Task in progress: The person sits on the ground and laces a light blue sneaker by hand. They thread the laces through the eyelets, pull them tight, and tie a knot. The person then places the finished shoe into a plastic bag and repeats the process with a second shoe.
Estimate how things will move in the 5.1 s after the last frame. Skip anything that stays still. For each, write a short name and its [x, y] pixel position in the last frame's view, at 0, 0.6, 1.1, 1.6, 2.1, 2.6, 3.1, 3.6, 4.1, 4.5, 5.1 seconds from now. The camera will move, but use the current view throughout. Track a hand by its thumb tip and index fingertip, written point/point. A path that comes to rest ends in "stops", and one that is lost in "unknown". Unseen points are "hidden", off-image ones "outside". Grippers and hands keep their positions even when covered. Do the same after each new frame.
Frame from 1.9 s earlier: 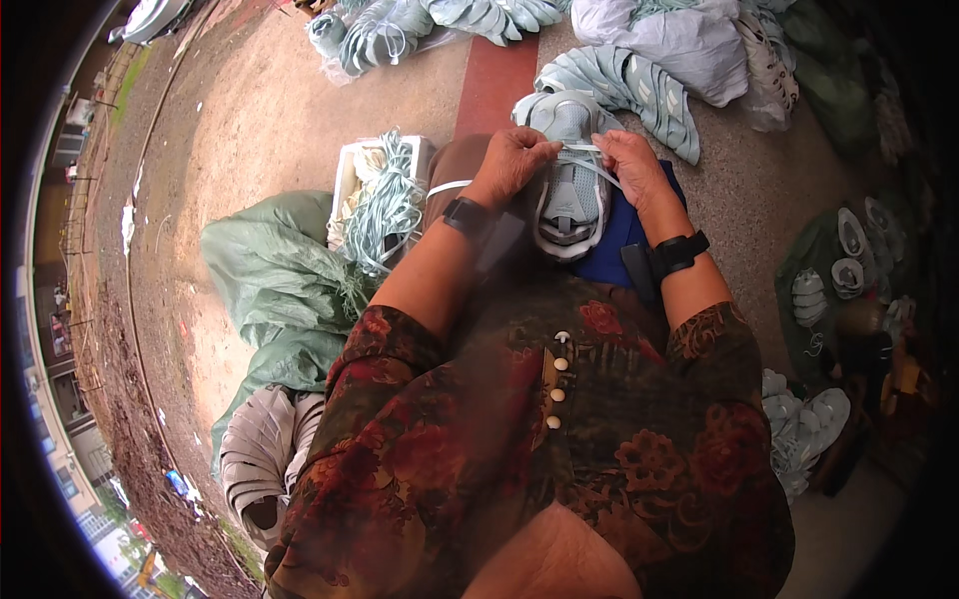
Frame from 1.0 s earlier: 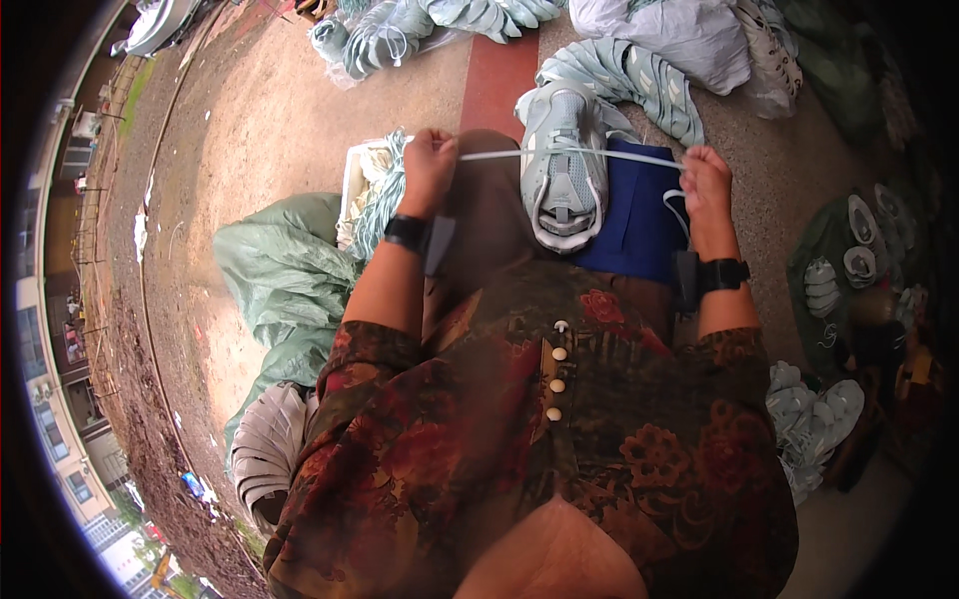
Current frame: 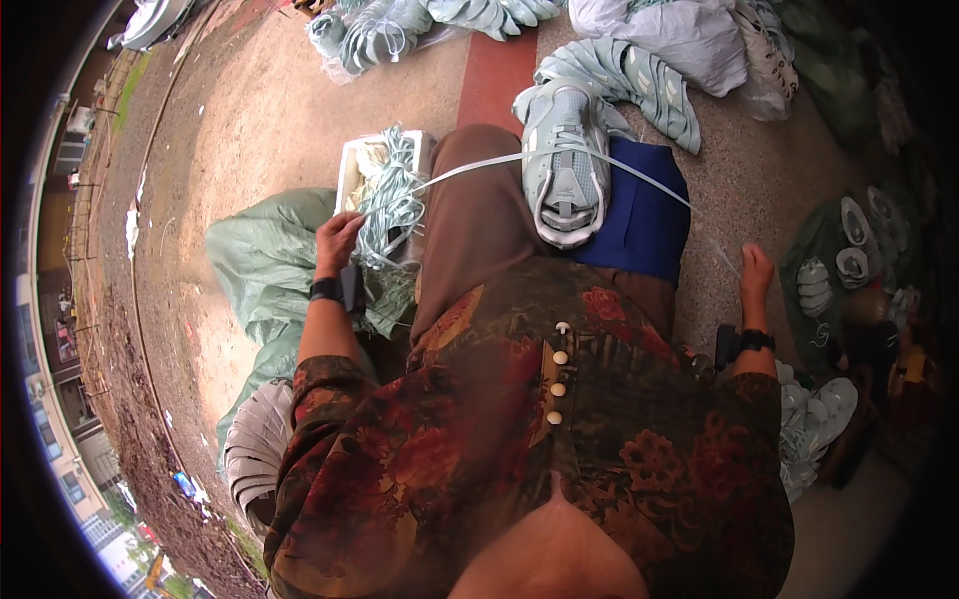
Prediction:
light blue shoelace: [565, 148] [566, 142] [567, 142] [563, 144] [568, 143] [571, 145] [570, 145] [555, 137] [555, 133] [577, 146] [581, 136]
left hand: [360, 218]/[361, 218] [369, 288]/[360, 294] [529, 154]/[525, 159] [535, 154]/[532, 161] [539, 144]/[537, 150] [544, 151]/[541, 151] [541, 151]/[537, 152] [552, 169]/[548, 167] [527, 159]/[536, 153] [562, 172]/[564, 153] [579, 159]/[580, 154]
right hand: [746, 248]/[745, 249] [719, 312]/[719, 316] [598, 146]/[608, 153] [585, 151]/[598, 156] [589, 164]/[595, 158] [600, 162]/[596, 153] [603, 161]/[603, 156] [561, 155]/[558, 149] [548, 156]/[548, 153] [623, 190]/[627, 194] [597, 160]/[599, 163]

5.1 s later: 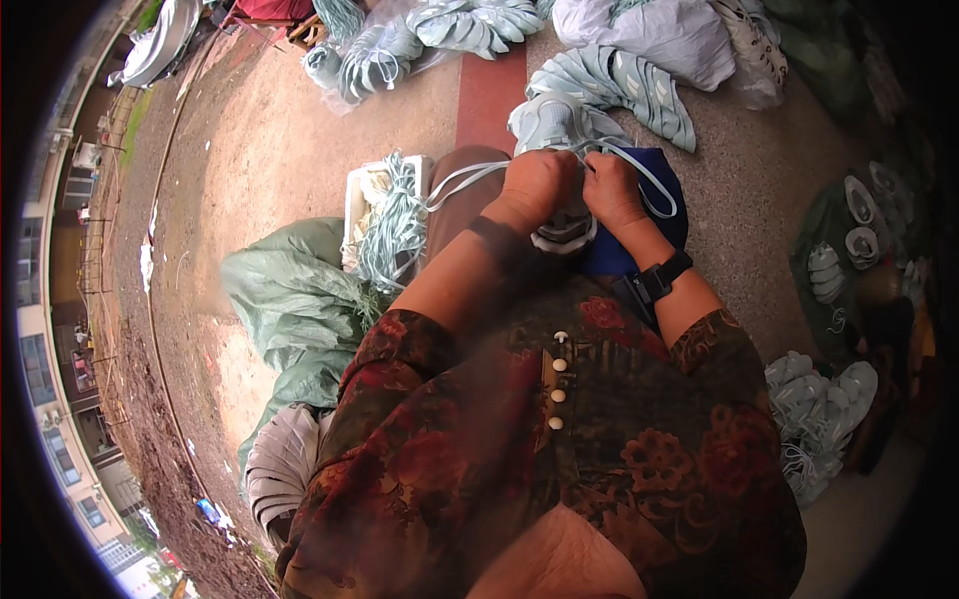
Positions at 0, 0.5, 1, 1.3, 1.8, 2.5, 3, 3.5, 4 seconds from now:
left hand: [570, 170]/[571, 165] [536, 193]/[536, 192] [548, 182]/[542, 176] [543, 185]/[537, 184] [535, 181]/[524, 181] [544, 173]/[545, 170] [546, 174]/[544, 172] [551, 171]/[548, 160] [556, 180]/[553, 178]
right hand: [588, 169]/[590, 172] [566, 188]/[561, 173] [588, 184]/[590, 194] [592, 184]/[595, 193] [590, 187]/[593, 196] [574, 159]/[573, 168] [571, 160]/[572, 158] [577, 168]/[584, 168] [585, 171]/[589, 174]

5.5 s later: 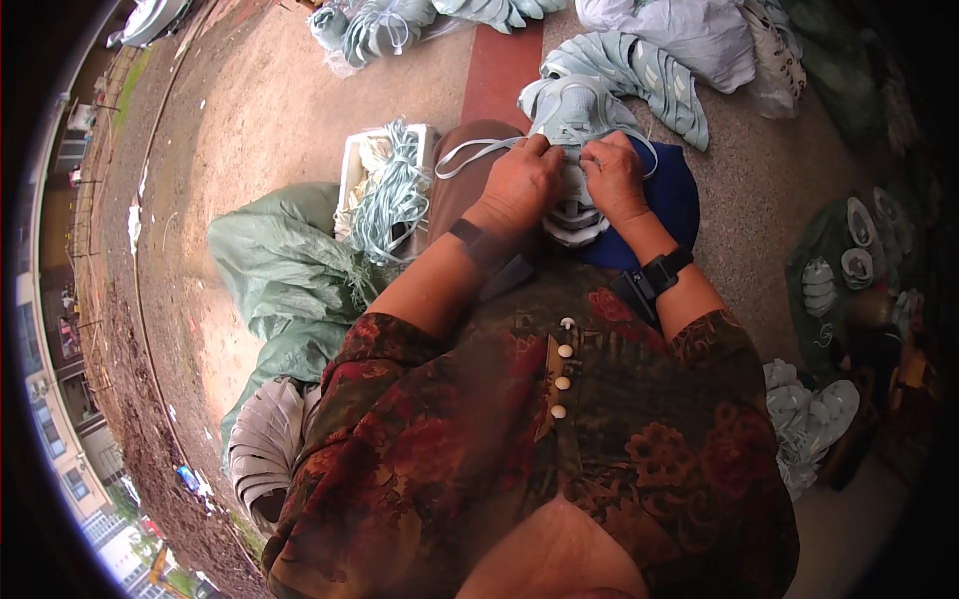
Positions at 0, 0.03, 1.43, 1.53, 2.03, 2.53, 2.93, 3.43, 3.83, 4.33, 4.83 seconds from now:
left hand: [555, 174]/[555, 167] [555, 174]/[555, 168] [543, 137]/[552, 144] [453, 141]/[454, 150] [464, 147]/[452, 138] [543, 134]/[544, 136] [541, 140]/[525, 139] [478, 156]/[475, 151] [555, 171]/[545, 145] [559, 164]/[546, 148] [535, 159]/[538, 156]
right hand: [587, 160]/[590, 161] [585, 160]/[589, 161] [616, 142]/[615, 143] [683, 163]/[683, 162] [666, 164]/[669, 161] [604, 134]/[603, 142] [610, 150]/[614, 150] [710, 187]/[711, 182] [602, 169]/[603, 140] [600, 157]/[612, 146] [617, 151]/[608, 146]

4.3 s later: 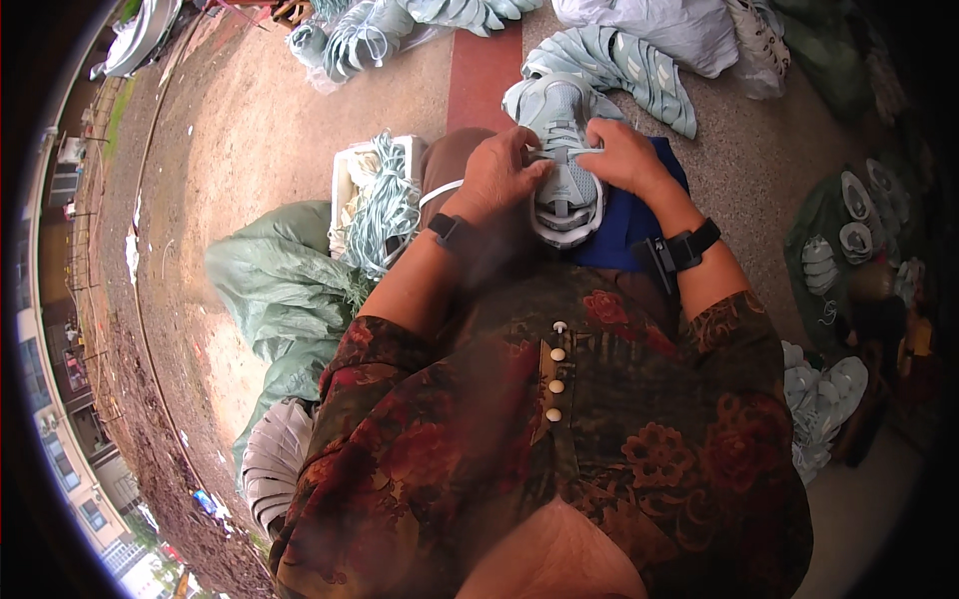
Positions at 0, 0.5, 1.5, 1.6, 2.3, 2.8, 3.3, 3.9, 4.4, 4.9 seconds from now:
left hand: [546, 167]/[532, 151] [522, 164]/[524, 161] [357, 226]/[354, 227] [345, 249]/[344, 251] [465, 190]/[462, 195] [523, 160]/[516, 168] [526, 148]/[522, 157] [536, 151]/[526, 155] [539, 171]/[531, 163] [525, 163]/[516, 159]
right hand: [587, 156]/[598, 143] [604, 149]/[594, 144] [741, 223]/[740, 223] [748, 252]/[747, 253] [653, 200]/[659, 206] [594, 149]/[598, 154] [590, 150]/[602, 156] [599, 166]/[598, 153] [557, 162]/[556, 160] [575, 162]/[576, 163]

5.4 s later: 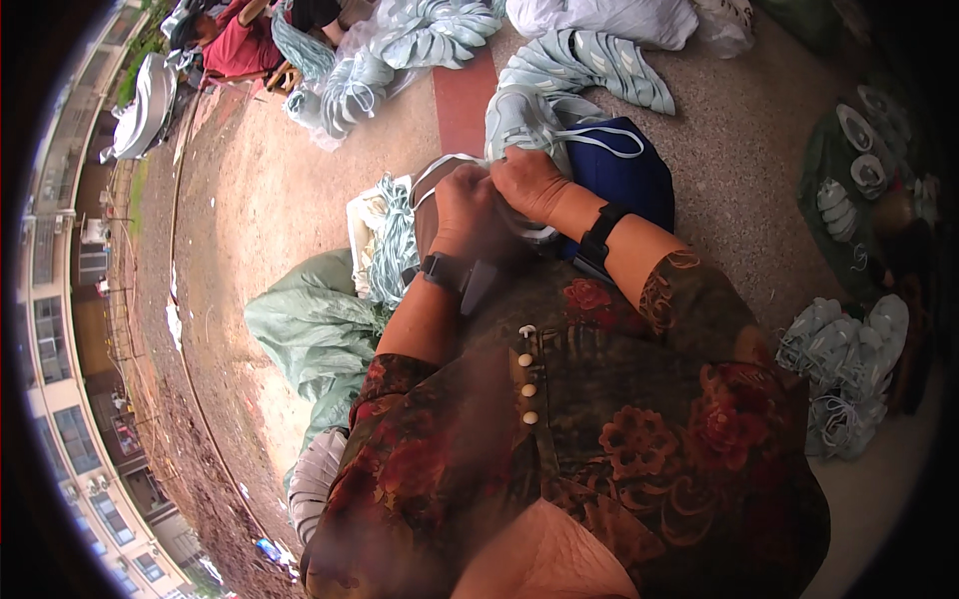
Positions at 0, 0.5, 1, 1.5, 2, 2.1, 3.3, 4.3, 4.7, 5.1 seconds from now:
light blue shoelace: [536, 139] [540, 145] [539, 149] [526, 161] [527, 166] [528, 164] [529, 161] [545, 150] [553, 144] [525, 159]
left hand: [488, 178]/[484, 176] [541, 179]/[538, 178] [530, 185]/[526, 183] [427, 188]/[435, 190] [382, 239]/[384, 248] [429, 249]/[426, 241] [499, 195]/[502, 205] [542, 191]/[537, 190] [558, 172]/[553, 178] [506, 203]/[502, 214]
right hand: [504, 177]/[504, 177] [581, 127]/[589, 128] [602, 139]/[608, 142] [674, 127]/[667, 126] [696, 192]/[699, 193] [684, 201]/[683, 194] [566, 160]/[576, 159] [568, 171]/[569, 170] [568, 167]/[571, 166] [539, 177]/[549, 176]

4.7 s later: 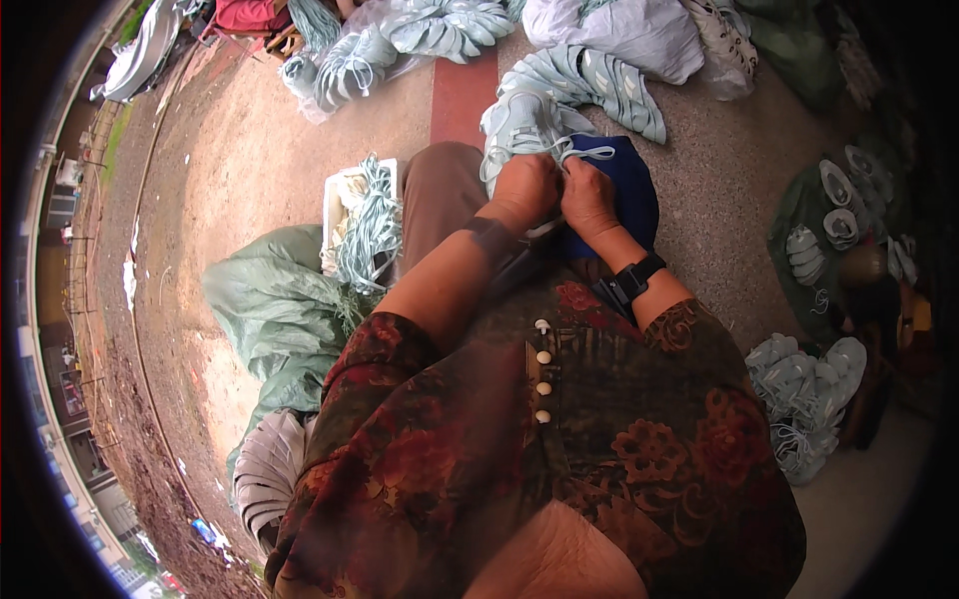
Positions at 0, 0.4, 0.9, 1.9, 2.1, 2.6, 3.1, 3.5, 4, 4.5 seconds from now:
light blue shoelace: [553, 148] [528, 157] [533, 153] [536, 152] [536, 153] [538, 156] [524, 157] [528, 151] [527, 152] [501, 121]
light blue sneaker upper: hidden hidden hidden hidden hidden hidden hidden [683, 137] [689, 154] [652, 136]
left hand: [553, 176]/[546, 181] [500, 197]/[494, 207] [498, 170]/[495, 165] [500, 184]/[495, 175] [499, 187]/[495, 173] [498, 189]/[488, 170] [470, 161]/[477, 167] [528, 213]/[527, 196] [534, 228]/[546, 206] [508, 189]/[510, 162]
right hand: [564, 173]/[567, 172] [538, 176]/[547, 177] [519, 190]/[509, 188] [510, 182]/[506, 180] [534, 225]/[525, 224] [536, 237]/[538, 231] [562, 235]/[555, 224] [689, 177]/[705, 145] [693, 185]/[711, 157] [650, 195]/[654, 163]

